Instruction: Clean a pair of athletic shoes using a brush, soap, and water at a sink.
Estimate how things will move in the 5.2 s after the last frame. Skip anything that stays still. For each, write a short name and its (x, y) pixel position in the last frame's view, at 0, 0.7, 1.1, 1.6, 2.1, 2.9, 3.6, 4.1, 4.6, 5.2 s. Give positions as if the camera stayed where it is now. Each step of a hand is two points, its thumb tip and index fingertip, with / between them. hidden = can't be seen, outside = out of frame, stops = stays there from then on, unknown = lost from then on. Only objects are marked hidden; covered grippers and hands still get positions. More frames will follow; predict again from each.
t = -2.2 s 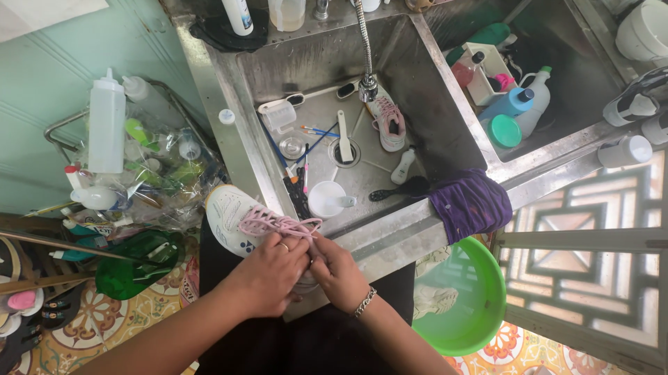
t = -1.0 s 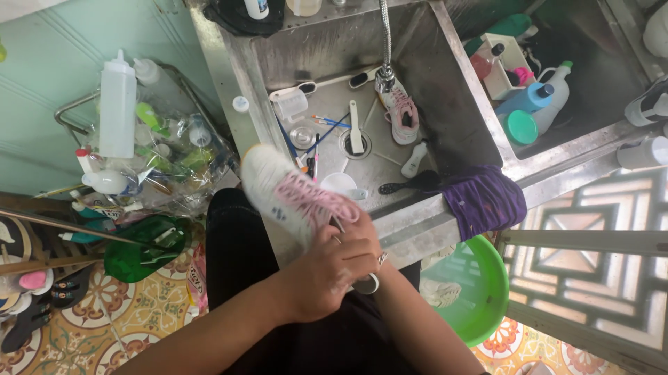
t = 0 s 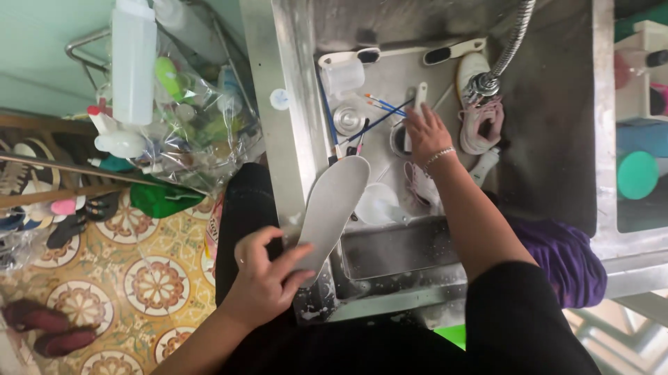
grey insole: (331, 214) (320, 223) (306, 245) (285, 285) (371, 292) (409, 276) (421, 272) (415, 278) stops
white scrub brush: (417, 108) (392, 130) (373, 207) (345, 211) (423, 349) (439, 315) (419, 320) (510, 311) (497, 311) (498, 320)
left hand: (311, 277)/(311, 250) (268, 251)/(279, 246) (270, 282)/(277, 272) (248, 324)/(253, 307) (335, 323)/(352, 294) (371, 310)/(380, 287) stops
right hand: (410, 133)/(406, 119) (410, 130)/(409, 125) (396, 205)/(399, 192) (367, 199)/(372, 197) (437, 321)/(440, 279) (422, 294)/(439, 265) (402, 306)/(417, 268) (453, 297)/(478, 266) (459, 290)/(473, 262) (447, 299)/(458, 265)

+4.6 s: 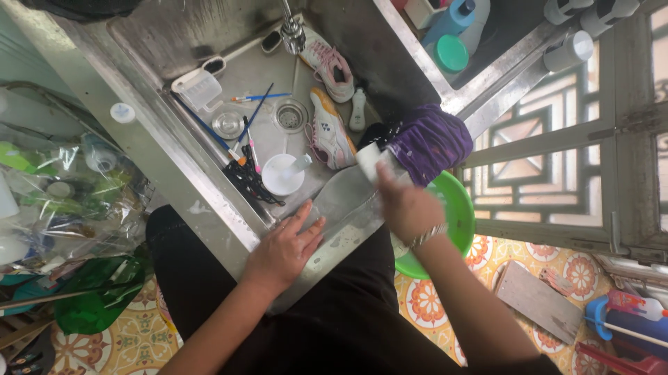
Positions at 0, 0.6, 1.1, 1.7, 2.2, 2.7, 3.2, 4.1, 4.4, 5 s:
grey insole: (341, 198) (340, 196) (341, 198) (338, 197) (339, 199) (344, 194) (340, 197) (296, 197) (277, 209) (224, 217)
white scrub brush: (373, 165) (375, 167) (357, 187) (350, 179) (358, 179) (327, 209) (372, 173) (335, 206) (329, 183) (306, 202)
left hand: (322, 239)/(323, 219) (321, 238)/(323, 218) (321, 238)/(323, 218) (323, 236)/(325, 218) (325, 239)/(326, 221) (322, 238)/(326, 221) (324, 236)/(326, 219) (312, 248)/(311, 210) (296, 244)/(290, 218) (252, 268)/(231, 232)
right hand: (382, 191)/(381, 166) (377, 204)/(371, 175) (375, 202)/(371, 180) (366, 208)/(366, 178) (360, 218)/(354, 191) (353, 234)/(341, 207) (382, 199)/(382, 181) (347, 229)/(345, 204) (337, 205)/(337, 179) (288, 189)/(298, 176)

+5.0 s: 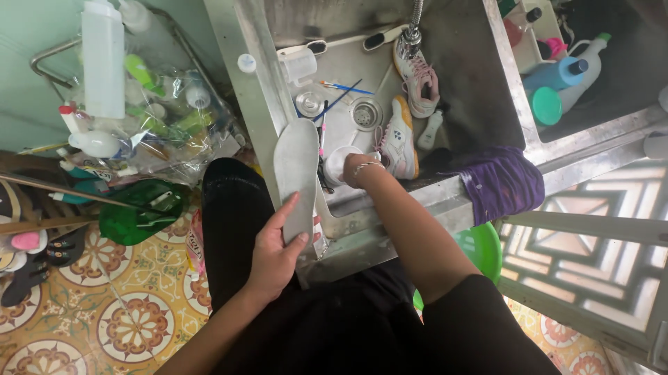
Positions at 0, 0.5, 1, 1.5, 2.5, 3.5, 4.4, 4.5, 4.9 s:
white sneaker with pink laces: (399, 141) (399, 141) (399, 141) (399, 141) (399, 141) (399, 141) (399, 141) (404, 121) (409, 111)
grey insole: (297, 177) (337, 165) (357, 174) (356, 163) (369, 181) (380, 182) (344, 135) (340, 129) (337, 127)
white scrub brush: (373, 191) (351, 199) (356, 209) (356, 203) (385, 200) (371, 207) (391, 97) (359, 82) (359, 82)
left hand: (306, 233)/(297, 194) (343, 227)/(336, 176) (350, 222)/(350, 174) (356, 220)/(352, 173) (358, 239)/(364, 186) (358, 240)/(371, 192) (339, 196)/(326, 149) (339, 188)/(321, 143) (326, 175)/(294, 132)
right hand: (341, 176)/(354, 168) (371, 228)/(362, 201) (373, 233)/(368, 214) (375, 231)/(368, 210) (397, 226)/(395, 210) (385, 239)/(385, 217) (395, 129)/(415, 104) (387, 134)/(415, 110) (391, 121)/(419, 114)

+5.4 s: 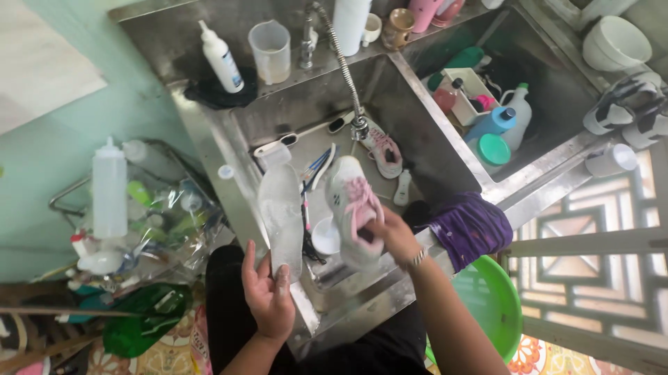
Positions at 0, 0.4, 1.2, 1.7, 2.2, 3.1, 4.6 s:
white sneaker with pink laces: (354, 208) (295, 318) (261, 302) (253, 287) (260, 285) (264, 287) (277, 300)
grey insole: (282, 221) (268, 241) (374, 270) (332, 340) (303, 350) (311, 337) (323, 314)
left hand: (284, 268)/(251, 242) (259, 319)/(243, 291) (281, 342)/(265, 330) (274, 318)/(266, 310) (289, 311)/(280, 306) (295, 308)/(286, 307) (299, 319)/(285, 306)
right hand: (367, 222)/(360, 209) (296, 317)/(293, 271) (383, 296)/(392, 252) outside/(340, 333) outside/(317, 364) (307, 363)/(311, 349) (323, 333)/(322, 314)

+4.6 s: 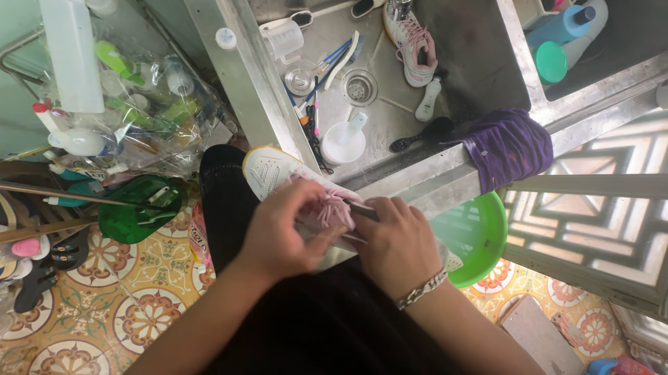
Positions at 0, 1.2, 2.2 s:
white sneaker with pink laces: (308, 198) (319, 205) (335, 223)
left hand: (334, 218)/(318, 204) (309, 233)/(298, 173) (329, 240)/(308, 192)
right hand: (357, 235)/(356, 216) (372, 235)/(369, 234) (382, 259)/(377, 235)

